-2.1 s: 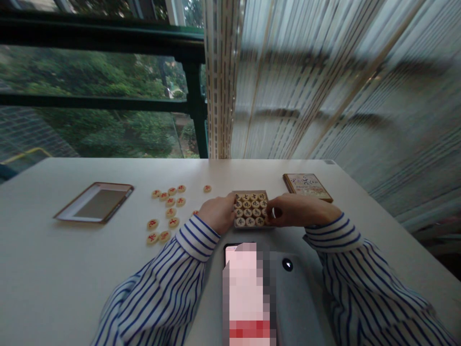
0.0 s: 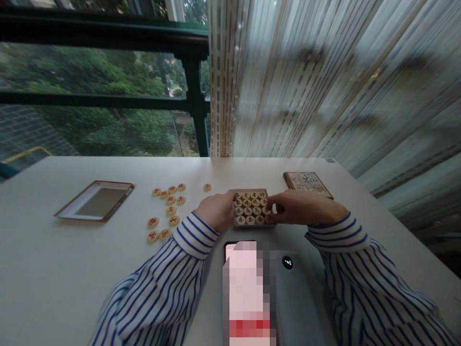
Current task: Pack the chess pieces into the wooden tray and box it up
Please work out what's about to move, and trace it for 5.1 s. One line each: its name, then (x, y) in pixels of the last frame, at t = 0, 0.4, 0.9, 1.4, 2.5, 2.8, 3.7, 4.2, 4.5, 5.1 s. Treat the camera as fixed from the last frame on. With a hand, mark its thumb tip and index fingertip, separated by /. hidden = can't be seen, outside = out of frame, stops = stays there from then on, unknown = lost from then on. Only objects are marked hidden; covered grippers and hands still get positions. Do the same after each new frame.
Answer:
round wooden chess piece with red character: (207, 186) (207, 186) (207, 186) (207, 186) (207, 187) (208, 188) (209, 178) (223, 173) (235, 179) (246, 185)
left hand: (233, 209)/(235, 201) (216, 192)/(216, 186) (207, 175)/(204, 173) (204, 168)/(202, 168) (209, 189)/(204, 188) (210, 188)/(205, 190) (211, 180)/(207, 178) (227, 176)/(224, 172) (238, 184)/(237, 178) (249, 191)/(250, 185)
right hand: (271, 218)/(270, 214) (270, 200)/(271, 203) (270, 183)/(268, 186) (252, 177)/(249, 177) (244, 190)/(240, 185) (244, 190)/(240, 185) (245, 191)/(240, 185) (249, 185)/(245, 179) (252, 181)/(248, 180) (253, 183)/(249, 184)

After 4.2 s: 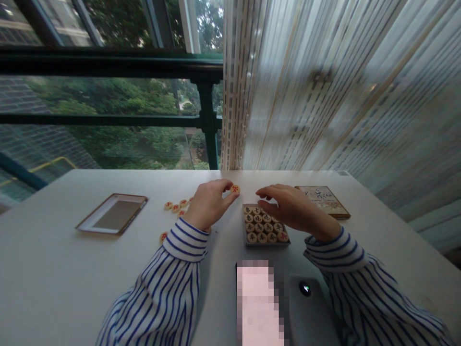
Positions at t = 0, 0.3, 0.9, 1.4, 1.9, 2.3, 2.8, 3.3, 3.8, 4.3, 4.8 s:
round wooden chess piece with red character: (235, 189) (247, 196) (259, 203) (260, 201) (263, 204) (265, 206) (266, 206) (266, 207) (270, 211) (273, 216) (275, 224)
left hand: (239, 192)/(235, 187) (250, 200)/(248, 194) (262, 209)/(262, 201) (270, 209)/(264, 200) (267, 202)/(265, 201) (266, 202)/(269, 203) (266, 201)/(267, 202) (266, 204)/(267, 205) (260, 206)/(258, 200) (250, 207)/(250, 201) (248, 208)/(247, 201)
right hand: (261, 202)/(256, 195) (265, 198)/(260, 197) (265, 201)/(261, 200) (268, 202)/(264, 201) (268, 204)/(264, 203) (272, 205)/(267, 204) (270, 210)/(264, 204) (269, 211)/(263, 206) (271, 215)/(270, 215) (275, 221)/(274, 222) (279, 228)/(276, 229)

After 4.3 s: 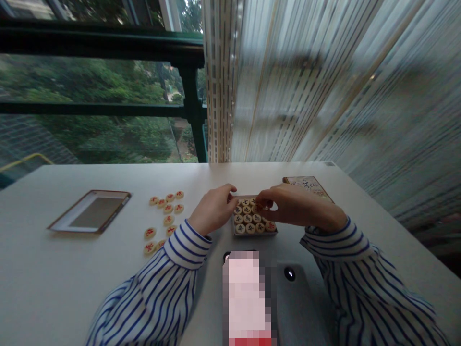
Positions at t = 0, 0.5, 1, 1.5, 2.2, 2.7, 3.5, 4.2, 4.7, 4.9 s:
round wooden chess piece with red character: (260, 207) (262, 214) (261, 220) (260, 221) (260, 222) (260, 222) (260, 223) (260, 228) stops
left hand: (238, 198)/(238, 193) (235, 200)/(235, 193) (235, 200)/(233, 194) (236, 201)/(233, 195) (237, 203)/(233, 197) (237, 203)/(233, 198) (237, 204)/(233, 198) (236, 203)/(233, 196) (231, 188)/(231, 188) (227, 182)/(229, 184)
right hand: (262, 212)/(261, 212) (266, 218)/(264, 219) (264, 226)/(262, 224) (262, 227)/(262, 225) (262, 227)/(262, 223) (265, 227)/(261, 227) (263, 227)/(262, 227) (266, 221)/(264, 219) (266, 197)/(263, 198) (269, 196)/(266, 198)

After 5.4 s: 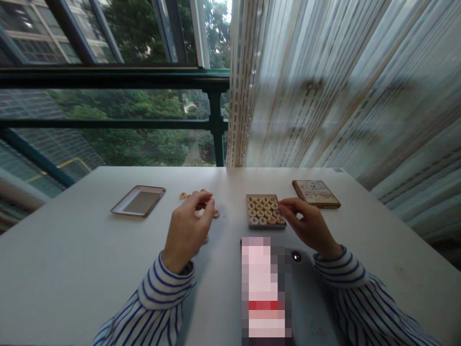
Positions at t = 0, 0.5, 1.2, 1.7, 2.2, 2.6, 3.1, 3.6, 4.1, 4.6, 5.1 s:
round wooden chess piece with red character: hidden (195, 247) (195, 247) (195, 247) (195, 247) (194, 245) (192, 243) (202, 230) (228, 208) (249, 194) (257, 188)
left hand: (214, 202)/(213, 196) (189, 229)/(186, 222) (179, 231)/(179, 226) (192, 244)/(190, 236) (200, 251)/(197, 241) (198, 249)/(196, 242) (196, 245)/(193, 237) (206, 232)/(203, 224) (230, 211)/(228, 203) (252, 197)/(250, 190) (260, 194)/(259, 186)
right hand: (282, 208)/(279, 206) (270, 226)/(268, 224) (255, 222)/(253, 221) (208, 226)/(205, 228) (209, 232)/(205, 231) (210, 232)/(205, 231) (217, 221)/(212, 220) (244, 202)/(240, 199) (258, 194)/(255, 195) (257, 192)/(256, 194) (261, 188)/(261, 188)

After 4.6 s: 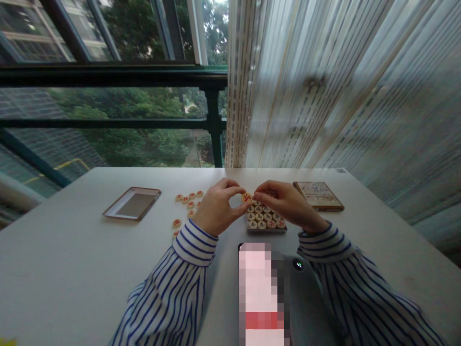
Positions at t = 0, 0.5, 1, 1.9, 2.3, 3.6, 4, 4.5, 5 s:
round wooden chess piece with red character: (246, 198) (255, 192) (254, 191) (254, 193) (253, 190) (254, 195) (252, 195) (253, 199) (254, 201)
left hand: (250, 201)/(248, 193) (258, 197)/(257, 189) (255, 197)/(255, 190) (254, 196)/(256, 191) (255, 196)/(253, 188) (253, 193)/(252, 193) (252, 192)/(251, 193) (254, 197)/(252, 199) (254, 199)/(253, 201)
right hand: (255, 196)/(254, 197) (260, 191)/(259, 191) (258, 191)/(259, 192) (257, 193)/(259, 192) (258, 192)/(258, 189) (257, 192)/(252, 193) (254, 201)/(248, 192) (256, 205)/(251, 199) (255, 206)/(252, 202)

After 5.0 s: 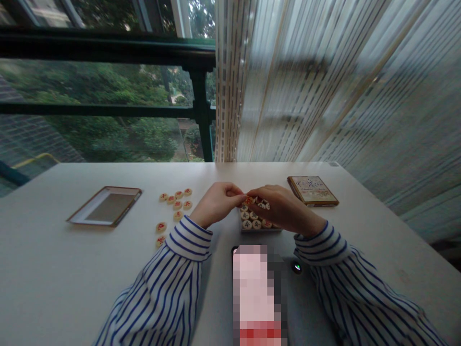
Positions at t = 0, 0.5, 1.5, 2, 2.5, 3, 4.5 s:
round wooden chess piece with red character: (249, 201) (254, 205) (255, 217) (255, 218) (256, 219) (256, 220) (259, 225)
left hand: (248, 197)/(247, 200) (243, 197)/(239, 198) (243, 200)/(237, 201) (243, 200)/(238, 201) (244, 200)/(238, 201) (243, 201)/(238, 202) (231, 183)/(228, 185)
right hand: (250, 205)/(246, 200) (255, 208)/(252, 205) (258, 225)/(258, 225) (259, 225)/(260, 226) (259, 226)/(258, 226) (258, 226)/(259, 226) (270, 189)/(266, 190)

